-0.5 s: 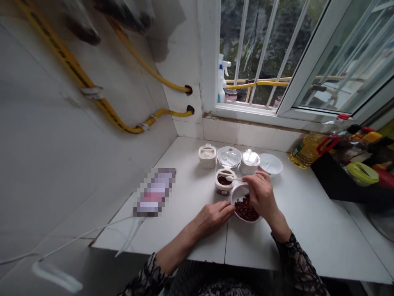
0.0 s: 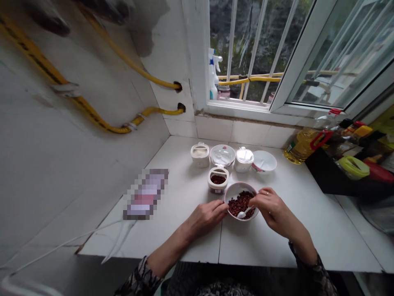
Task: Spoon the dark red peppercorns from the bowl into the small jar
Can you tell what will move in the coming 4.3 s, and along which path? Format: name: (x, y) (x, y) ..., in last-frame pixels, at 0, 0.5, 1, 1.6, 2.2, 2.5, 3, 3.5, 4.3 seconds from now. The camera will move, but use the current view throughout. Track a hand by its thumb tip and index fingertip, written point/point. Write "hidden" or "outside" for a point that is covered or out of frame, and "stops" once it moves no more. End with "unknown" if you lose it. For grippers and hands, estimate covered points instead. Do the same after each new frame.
small white plastic spoon: (247, 211) (251, 191) (249, 189) (246, 190) (233, 174) (229, 177) (241, 190) (243, 189) (229, 175)
right hand: (259, 203)/(249, 210) (261, 190)/(253, 192) (257, 189)/(249, 189) (259, 183)/(256, 184) (247, 176)/(242, 174) (245, 182)/(237, 180) (248, 184)/(244, 187) (254, 182)/(249, 184) (245, 178)/(237, 177)

